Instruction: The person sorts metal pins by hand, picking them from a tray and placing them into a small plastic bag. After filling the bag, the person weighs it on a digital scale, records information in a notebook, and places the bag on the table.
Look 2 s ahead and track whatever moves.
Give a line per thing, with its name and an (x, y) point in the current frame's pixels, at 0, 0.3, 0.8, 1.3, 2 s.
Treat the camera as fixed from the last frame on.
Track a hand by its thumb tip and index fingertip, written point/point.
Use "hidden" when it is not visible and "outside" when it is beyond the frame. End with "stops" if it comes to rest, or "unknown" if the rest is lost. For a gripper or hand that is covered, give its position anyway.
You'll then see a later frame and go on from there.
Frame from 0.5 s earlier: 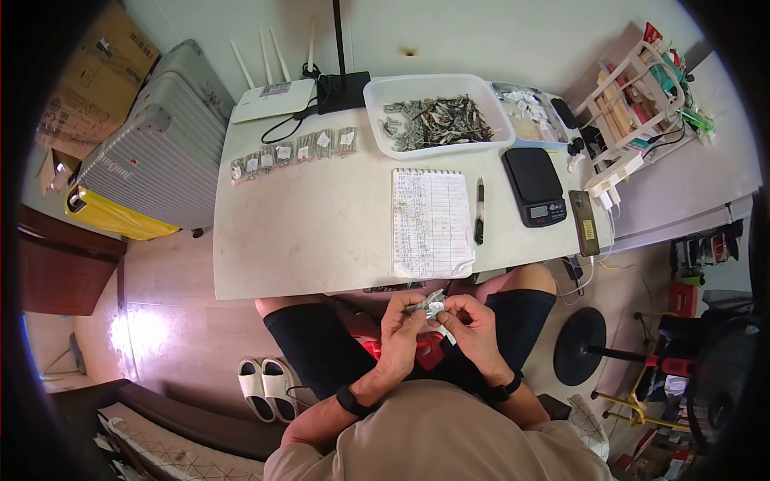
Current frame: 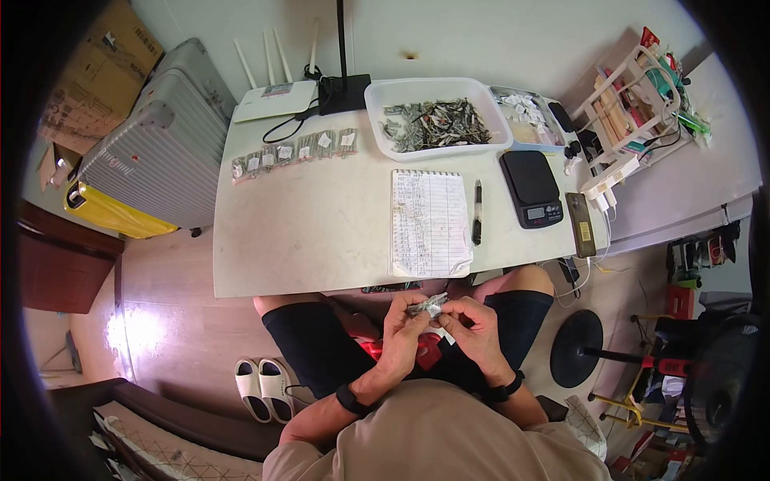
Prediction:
small plastic bag of metal pins: (431, 305) (432, 311) (423, 303) (397, 272) (327, 266)
left hand: (423, 314)/(428, 303) (434, 318)/(433, 305) (426, 313)/(420, 298) (383, 277)/(393, 272) (311, 255)/(320, 251)
right hand: (441, 317)/(442, 308) (444, 321)/(444, 307) (424, 310)/(424, 295) (401, 271)/(404, 268) (332, 281)/(323, 251)

